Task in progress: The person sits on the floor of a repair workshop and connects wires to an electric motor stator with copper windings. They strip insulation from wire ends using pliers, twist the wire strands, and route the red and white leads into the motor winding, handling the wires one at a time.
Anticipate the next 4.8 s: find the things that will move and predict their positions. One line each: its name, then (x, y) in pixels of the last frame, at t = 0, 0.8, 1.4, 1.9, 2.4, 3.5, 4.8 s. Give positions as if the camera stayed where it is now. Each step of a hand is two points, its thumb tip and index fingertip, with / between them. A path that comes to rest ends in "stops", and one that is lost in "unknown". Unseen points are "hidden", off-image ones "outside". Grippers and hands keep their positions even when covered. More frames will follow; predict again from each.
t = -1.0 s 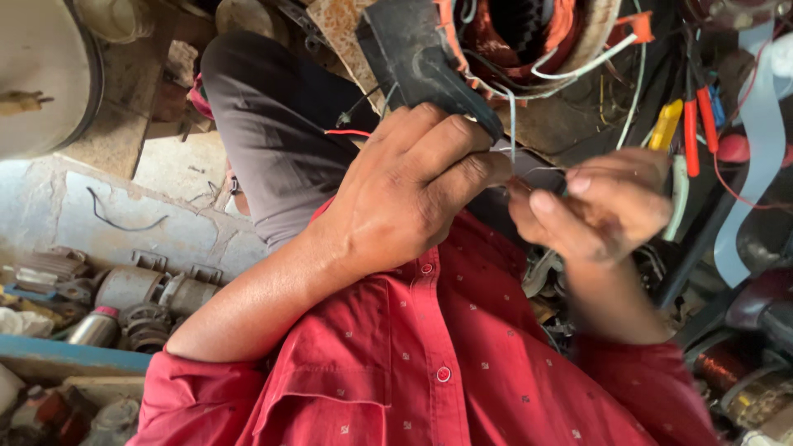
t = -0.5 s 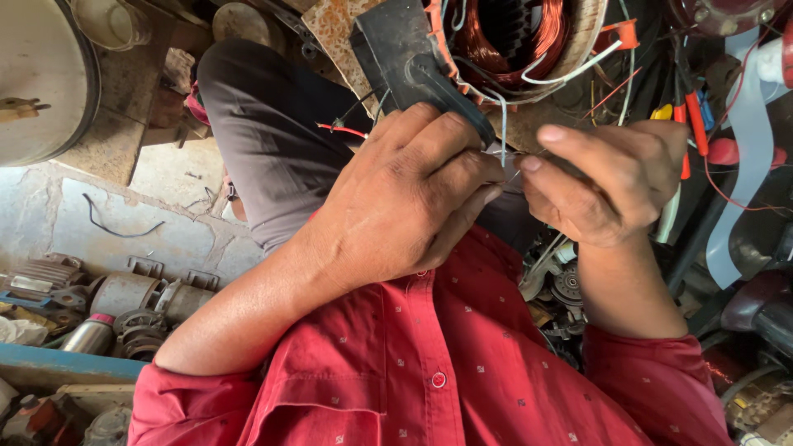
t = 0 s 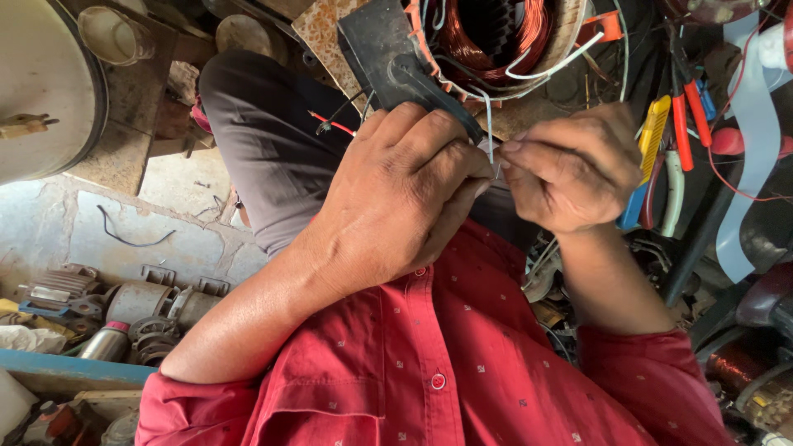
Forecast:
red wire with white sleeve: (339, 126) (338, 118) (341, 116) (340, 114) (333, 108) (325, 105) (316, 103)
thin white-sleeved stator lead wire: (489, 130) (484, 130) (482, 133) (481, 134) (482, 132) (483, 130) (471, 120)
left hand: (480, 193)/(483, 168) (469, 193)/(475, 172) (470, 196)/(479, 168) (471, 196)/(479, 168) (473, 190)/(481, 170) (469, 189)/(499, 167) (461, 193)/(488, 164)
right hand: (506, 146)/(515, 146) (509, 157)/(521, 149) (487, 174)/(497, 173) (488, 210)/(496, 210) (505, 223)/(517, 215) (507, 216)/(521, 212) (502, 157)/(514, 152)

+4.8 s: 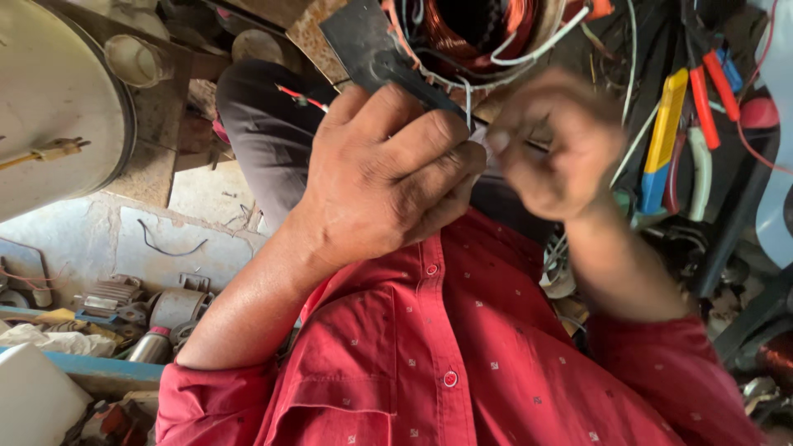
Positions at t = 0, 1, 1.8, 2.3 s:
red wire with white sleeve: (310, 102) (289, 95) (370, 154) (370, 154)
thin white-sleeved stator lead wire: (468, 107) (448, 110) (422, 120) (422, 120)
left hand: (458, 182)/(480, 150) (437, 189)/(452, 161) (459, 248)/(464, 219) (479, 223)/(471, 173)
right hand: (501, 142)/(514, 136) (457, 209)/(466, 200) (691, 216)/(717, 217) (709, 162)/(734, 160)

